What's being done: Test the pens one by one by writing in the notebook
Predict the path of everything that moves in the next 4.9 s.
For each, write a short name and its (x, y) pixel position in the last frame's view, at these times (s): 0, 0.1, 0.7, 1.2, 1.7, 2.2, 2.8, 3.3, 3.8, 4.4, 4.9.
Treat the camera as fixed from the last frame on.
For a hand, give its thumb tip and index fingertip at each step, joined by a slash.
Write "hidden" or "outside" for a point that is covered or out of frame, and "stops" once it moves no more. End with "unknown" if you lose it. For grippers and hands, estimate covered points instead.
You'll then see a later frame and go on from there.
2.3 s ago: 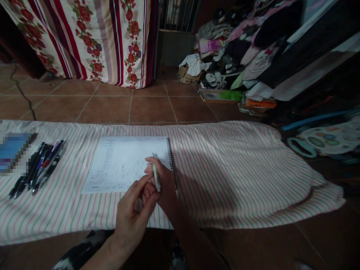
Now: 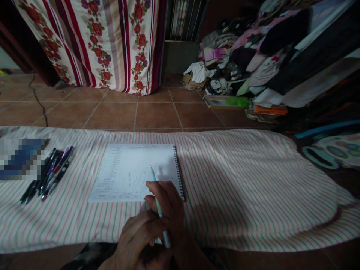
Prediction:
pale green and white pen: (159, 206) (160, 206) (162, 208) (165, 211) (163, 204) (160, 199) (157, 199) (158, 201) (159, 203) (170, 176) (182, 174)
left hand: (168, 241)/(170, 224) (167, 240)/(170, 224) (172, 247)/(174, 226) (175, 251)/(173, 222) (174, 246)/(172, 212) (163, 223)/(167, 199) (165, 229)/(166, 213) (166, 227)/(169, 213) (172, 235)/(169, 210) (156, 222)/(166, 209) (154, 204)/(162, 194)
right hand: (150, 195)/(146, 184) (151, 196)/(148, 184) (154, 199)/(150, 184) (154, 197)/(151, 183) (153, 191)/(149, 178) (151, 184)/(149, 175) (150, 189)/(145, 181) (150, 190)/(145, 181) (150, 191)/(148, 182) (172, 170)/(167, 172) (166, 171)/(166, 174)

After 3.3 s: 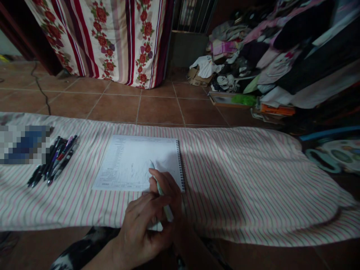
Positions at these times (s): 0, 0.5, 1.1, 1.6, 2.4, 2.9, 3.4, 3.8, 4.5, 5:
pale green and white pen: (161, 191) (162, 193) (173, 169) (186, 168) (190, 172) (193, 175) (215, 173) (255, 162) (261, 163) (263, 164)
left hand: (169, 216)/(173, 203) (174, 223)/(173, 200) (159, 211)/(170, 199) (156, 195)/(165, 186) (163, 198)/(171, 188) (162, 198)/(171, 188) (167, 196)/(172, 188) (166, 197)/(172, 190) (167, 196)/(172, 190) (169, 196)/(173, 190)
right hand: (153, 180)/(149, 172) (153, 182)/(152, 172) (176, 163)/(171, 165) (169, 164)/(169, 167) (178, 170)/(177, 172) (179, 172)/(176, 174) (205, 170)/(198, 170) (247, 166)/(248, 160) (256, 165)/(258, 167) (258, 163)/(260, 166)

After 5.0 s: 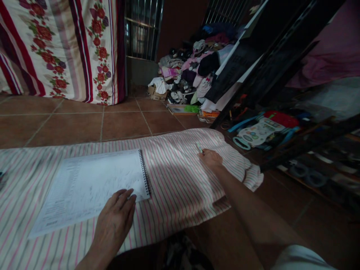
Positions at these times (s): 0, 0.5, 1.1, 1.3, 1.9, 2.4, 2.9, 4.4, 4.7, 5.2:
pale green and white pen: (202, 153) (201, 152) (198, 153) (197, 154) (196, 154) (191, 156) stops
blue pen with red grip: outside outside outside outside outside outside outside (26, 171) (67, 170) (89, 179)
left hand: (132, 204)/(136, 197) (132, 204)/(137, 196) (132, 204)/(137, 196) (132, 203)/(136, 196) (128, 203)/(134, 196) (53, 188)/(60, 180) outside outside/(1, 182) (33, 181)/(39, 175) (63, 181)/(68, 175)
right hand: (200, 154)/(202, 155) (201, 154)/(203, 154) (200, 154)/(200, 154) (199, 155)/(198, 155) (195, 155)/(197, 152) (142, 163)/(141, 158) (89, 220)/(83, 220) (90, 201)/(85, 202) (94, 188)/(104, 175) (110, 177)/(107, 176)

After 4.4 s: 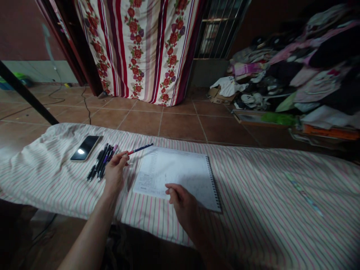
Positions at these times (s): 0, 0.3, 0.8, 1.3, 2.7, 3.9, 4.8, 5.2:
blue pen with red grip: (137, 150) (159, 158) (173, 172) (168, 173) (182, 185) stops
left hand: (128, 156)/(127, 153) (146, 159)/(145, 156) (161, 166)/(161, 162) (162, 164)/(161, 157) (182, 191)/(187, 182) (182, 189)/(183, 183) (183, 189)/(183, 183) (180, 187)/(181, 182)
right hand: (172, 190)/(166, 188) (178, 180)/(180, 172) (193, 178)/(187, 175) (178, 191)/(179, 187) (196, 178)/(194, 183) (198, 177)/(195, 182) (196, 178)/(193, 182) (198, 178)/(192, 173)

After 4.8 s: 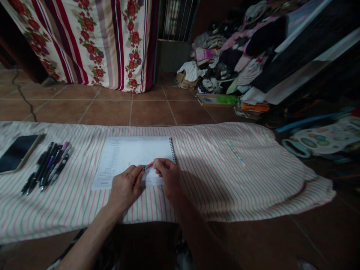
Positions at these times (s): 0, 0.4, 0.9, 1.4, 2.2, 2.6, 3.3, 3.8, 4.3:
right hand: (155, 159)/(154, 163) (157, 158)/(153, 155) (155, 159)/(153, 162) (155, 159)/(154, 163) (155, 159)/(154, 160) (156, 158)/(156, 160) (155, 158)/(154, 162) (156, 158)/(153, 160) (156, 159)/(153, 158)

